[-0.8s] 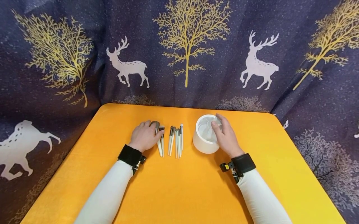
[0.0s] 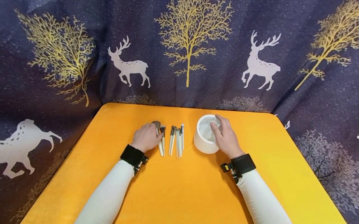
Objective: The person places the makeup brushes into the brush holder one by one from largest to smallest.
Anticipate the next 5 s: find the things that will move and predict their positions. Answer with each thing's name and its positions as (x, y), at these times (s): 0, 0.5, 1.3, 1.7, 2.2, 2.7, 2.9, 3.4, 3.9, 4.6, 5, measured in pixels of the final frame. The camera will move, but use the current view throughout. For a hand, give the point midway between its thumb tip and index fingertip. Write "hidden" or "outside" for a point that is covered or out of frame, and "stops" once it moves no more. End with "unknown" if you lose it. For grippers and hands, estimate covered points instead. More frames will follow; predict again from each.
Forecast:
large fluffy powder brush: (159, 138) (159, 138) (159, 138) (160, 138) (158, 137) (159, 132) (160, 128) (166, 123) (175, 118) (186, 114) (190, 112)
left hand: (157, 134) (158, 140) (158, 141) (159, 142) (158, 141) (159, 135) (161, 131) (166, 127) (174, 122) (186, 118) (190, 116)

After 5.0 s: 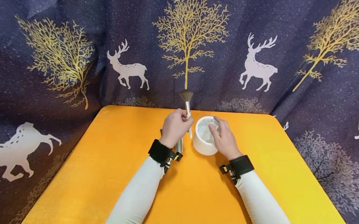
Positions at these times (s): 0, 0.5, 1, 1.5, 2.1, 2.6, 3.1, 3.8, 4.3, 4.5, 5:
large fluffy powder brush: (188, 113) (190, 110) (192, 108) (197, 110) (200, 119) stops
left hand: (188, 118) (190, 115) (193, 113) (197, 115) (201, 116) (192, 112) (184, 114) (169, 117) (160, 123) (159, 127) (160, 135)

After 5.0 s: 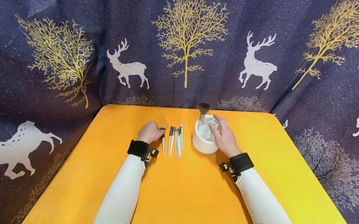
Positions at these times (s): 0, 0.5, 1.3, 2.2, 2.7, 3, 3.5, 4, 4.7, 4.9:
medium round-headed makeup brush: (163, 141) (163, 142) (163, 141) (162, 134) (164, 128) (167, 123) (172, 120) (174, 118) (180, 114) (182, 113)
left hand: (160, 134) (161, 135) (161, 136) (162, 129) (163, 120) (165, 117) (169, 115) (171, 113) (176, 110) (177, 110)

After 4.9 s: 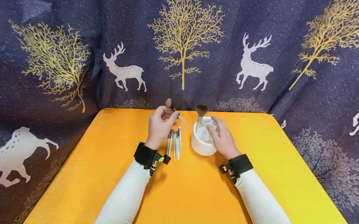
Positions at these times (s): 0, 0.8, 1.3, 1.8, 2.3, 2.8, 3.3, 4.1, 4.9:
medium round-headed makeup brush: (179, 115) (185, 116) (188, 119) (195, 125) stops
left hand: (174, 112) (179, 114) (183, 116) (187, 114) (184, 114) (171, 113) (169, 118) (167, 132) (167, 139)

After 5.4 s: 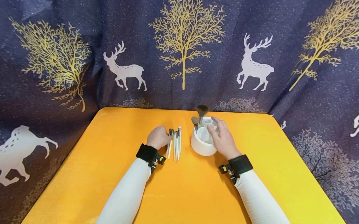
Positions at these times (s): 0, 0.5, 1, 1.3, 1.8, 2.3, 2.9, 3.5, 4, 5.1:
slim dark-tipped makeup brush: (168, 143) (169, 143) (169, 143) (169, 143) (168, 143) (169, 143) (168, 143) (168, 143) (169, 143) (171, 133)
left hand: (168, 139) (168, 139) (168, 139) (168, 139) (168, 139) (168, 139) (168, 139) (168, 139) (168, 139) (171, 129)
right hand: (210, 122) (210, 122) (210, 122) (210, 122) (212, 122) (219, 123) (219, 121) (210, 123) stops

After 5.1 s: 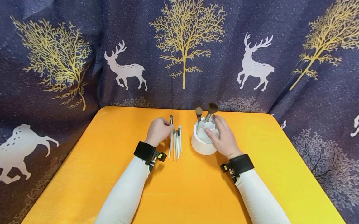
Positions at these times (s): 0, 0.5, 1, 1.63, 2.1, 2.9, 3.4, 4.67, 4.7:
slim dark-tipped makeup brush: (172, 133) (176, 126) (180, 122) (186, 118) (188, 120) (198, 127) stops
left hand: (171, 128) (174, 119) (177, 117) (182, 115) (185, 117) (189, 118) (179, 115) (172, 129) (172, 129)

